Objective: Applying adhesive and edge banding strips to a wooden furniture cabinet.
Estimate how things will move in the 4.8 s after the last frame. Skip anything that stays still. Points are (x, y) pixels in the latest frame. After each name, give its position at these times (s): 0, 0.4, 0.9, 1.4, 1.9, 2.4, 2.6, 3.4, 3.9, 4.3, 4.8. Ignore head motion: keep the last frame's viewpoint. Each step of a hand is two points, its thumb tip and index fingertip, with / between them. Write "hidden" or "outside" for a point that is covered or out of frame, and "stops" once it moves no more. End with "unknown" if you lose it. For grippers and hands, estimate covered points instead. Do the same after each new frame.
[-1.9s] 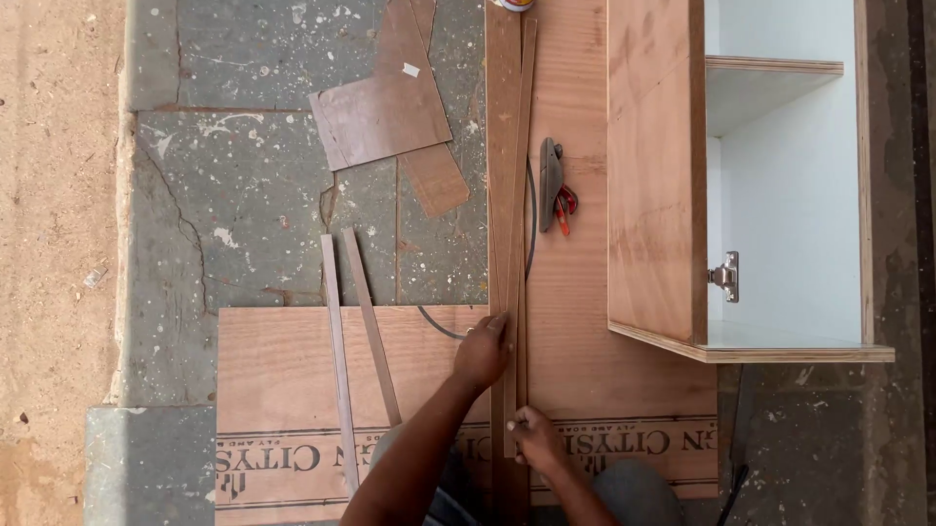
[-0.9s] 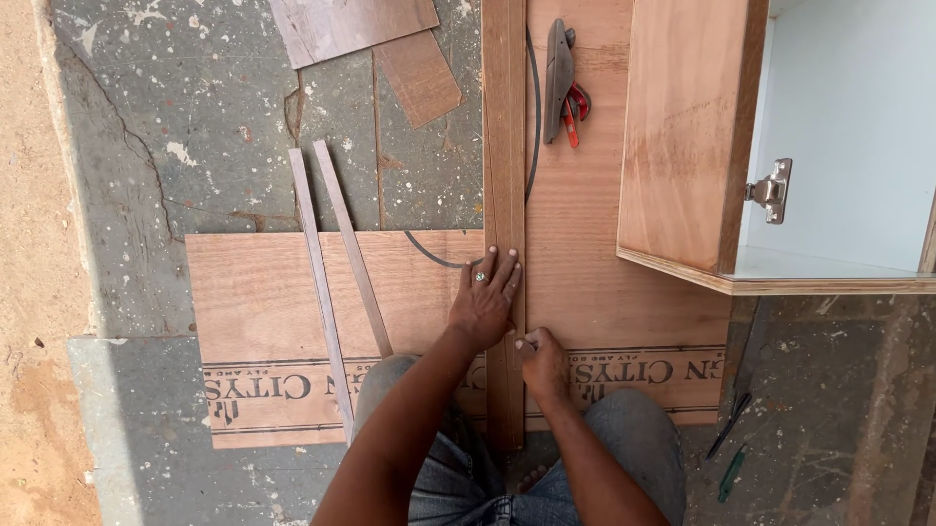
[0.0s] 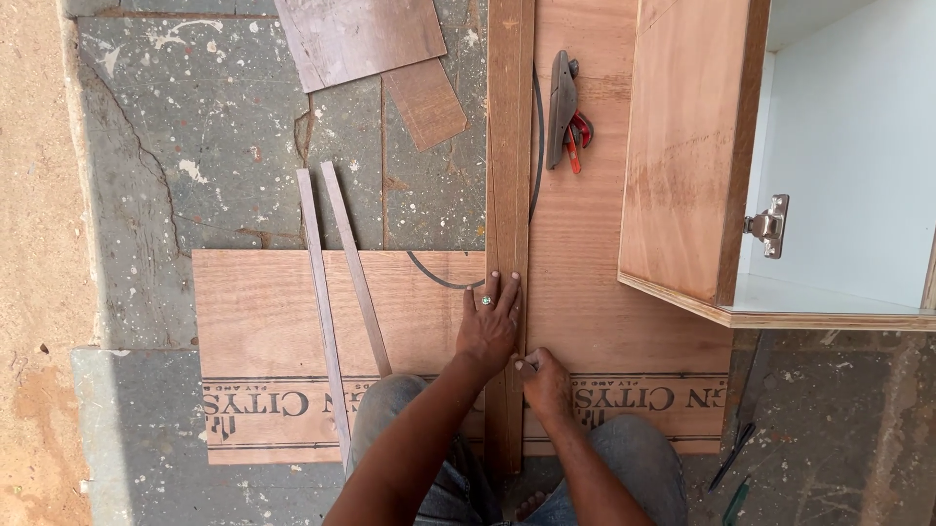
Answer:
long brown edge banding strip: (522, 161) (519, 159) (518, 193) (513, 214) (514, 215) (515, 208) (517, 207) (520, 191) (520, 191) (522, 183) (528, 178)
small metal hand plane: (566, 113) (566, 113) (537, 270) (528, 315) (524, 391) (528, 343) (525, 380) (534, 262) (530, 291) (534, 290) (541, 202)
left hand: (516, 346)/(517, 287) (519, 363)/(517, 281) (510, 353)/(514, 271) (513, 348)/(513, 277) (508, 350)/(509, 276) (508, 354)/(511, 289) (507, 348)/(512, 286) (515, 366)/(513, 297) (520, 318)/(510, 255) (521, 328)/(523, 238) (528, 333)/(524, 246)
right hand: (520, 362)/(528, 364) (553, 147)/(582, 119) (532, 271)/(555, 245) (524, 291)/(529, 289) (524, 378)/(526, 380) (528, 323)/(530, 334) (526, 367)/(529, 373) (535, 246)/(536, 246) (534, 256)/(538, 255) (536, 260)/(539, 263) (542, 173)/(543, 181)

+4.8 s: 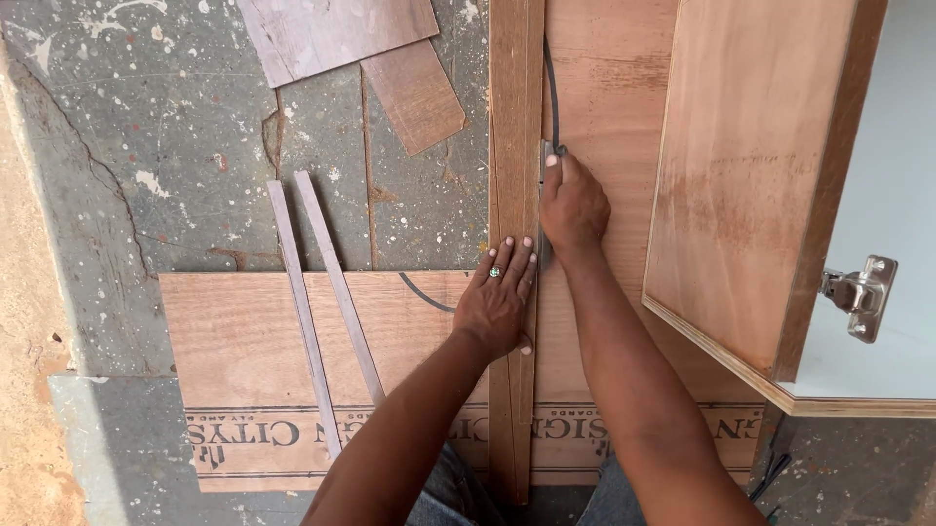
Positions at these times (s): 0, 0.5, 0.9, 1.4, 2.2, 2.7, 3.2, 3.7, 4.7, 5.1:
long brown edge banding strip: (534, 175) (539, 167) (539, 171) (538, 172) (540, 140) (546, 111) (552, 66) (549, 71) (550, 230) (548, 263)
small metal hand plane: (550, 202) (556, 223) (554, 219) (552, 254) (555, 304) (567, 89) (568, 235) (564, 160) (567, 135) (564, 185)
left hand: (534, 352)/(530, 254) (538, 350)/(537, 255) (531, 281)/(532, 261) (538, 258)/(544, 164) (541, 235)/(539, 164) (539, 172)/(537, 140) (556, 128)/(553, 27) (551, 133)/(549, 49) (551, 258)/(545, 172) (547, 257)/(537, 206)
right hand: (551, 169)/(554, 176) (560, 185)/(560, 198) (556, 176)/(561, 186) (554, 220)/(554, 226) (558, 275)/(556, 276) (572, 38)/(577, 54) (568, 200)/(568, 204) (568, 125)/(570, 123) (567, 85)/(572, 95) (564, 141)/(570, 149)

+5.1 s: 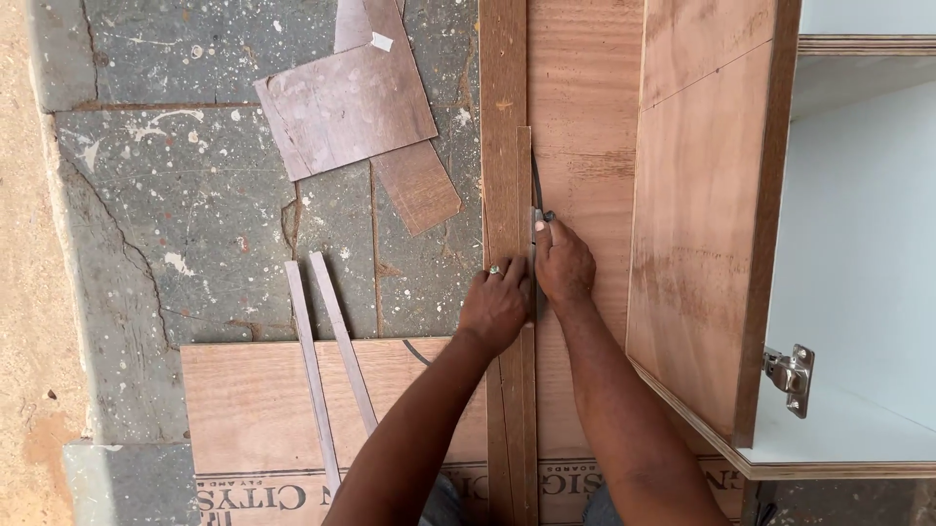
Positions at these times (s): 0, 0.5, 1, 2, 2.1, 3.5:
long brown edge banding strip: (526, 329) (528, 314) (528, 310) (527, 299) (528, 297) (519, 294)
small metal hand plane: (541, 260) (545, 259) (546, 317) (551, 191) (553, 192) (531, 160)
left hand: (525, 324)/(518, 278) (530, 289)/(530, 198) (533, 289)/(531, 200) (532, 251)/(535, 169) (533, 250)/(537, 158) (520, 253)/(531, 162)
right hand: (541, 224)/(547, 228) (545, 219)/(546, 222) (547, 279)/(548, 275) (553, 144)/(557, 154) (557, 145)/(560, 156) (564, 122)/(568, 126)

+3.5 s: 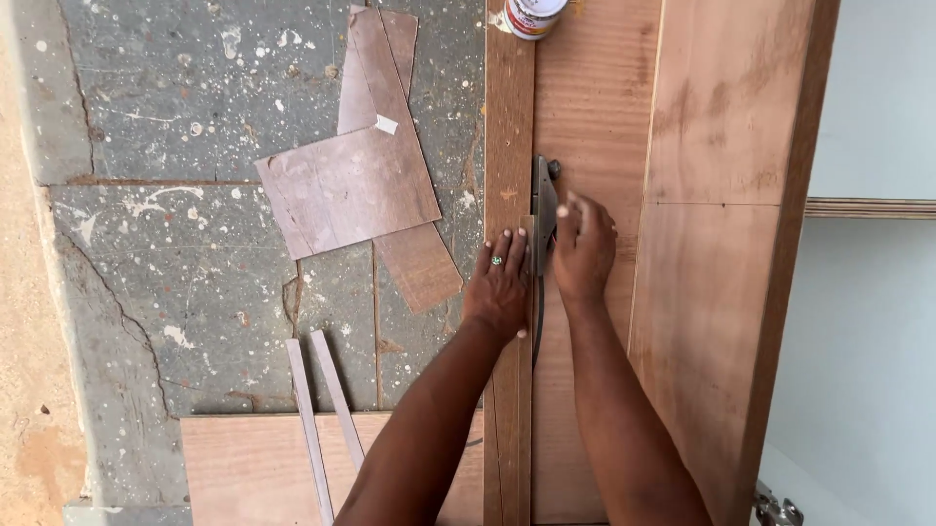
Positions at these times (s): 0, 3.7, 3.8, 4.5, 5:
long brown edge banding strip: (525, 380) outside outside outside outside
left hand: (523, 335)/(529, 244) outside outside outside outside

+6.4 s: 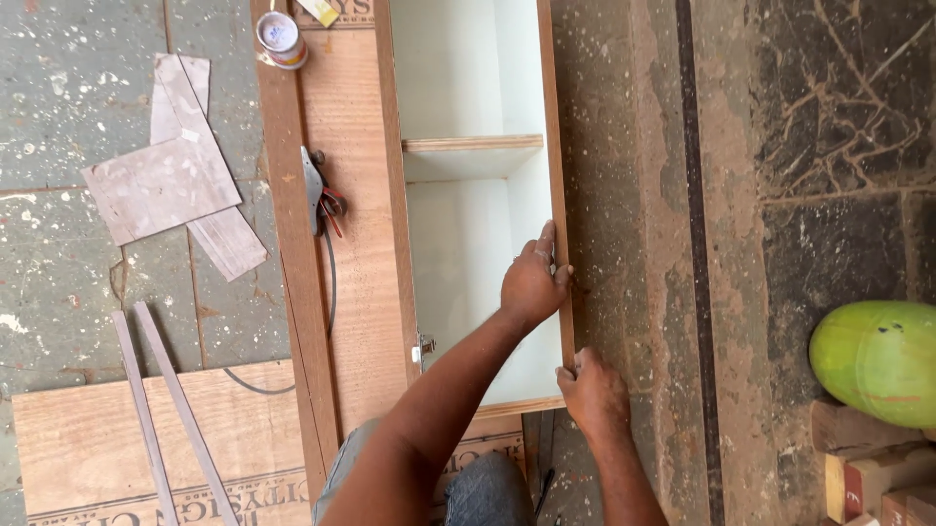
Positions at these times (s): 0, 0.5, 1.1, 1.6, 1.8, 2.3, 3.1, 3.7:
long brown edge banding strip: (554, 153) (557, 156) (554, 163) (552, 181) (550, 199) (550, 207) (553, 185) (552, 178)
left hand: (564, 271)/(545, 220) (569, 267)/(545, 217) (562, 274)/(545, 226) (574, 275)/(543, 221) (569, 277)/(537, 219) (573, 277)/(538, 221) (576, 295)/(544, 241) (528, 188)/(557, 133)
right hand: (558, 371)/(580, 369) (554, 383)/(574, 384) (554, 391)/(572, 390) (559, 386)/(575, 381) (573, 381)/(574, 382) (560, 385)/(571, 385) (554, 406)/(573, 343) (542, 404)/(564, 349)

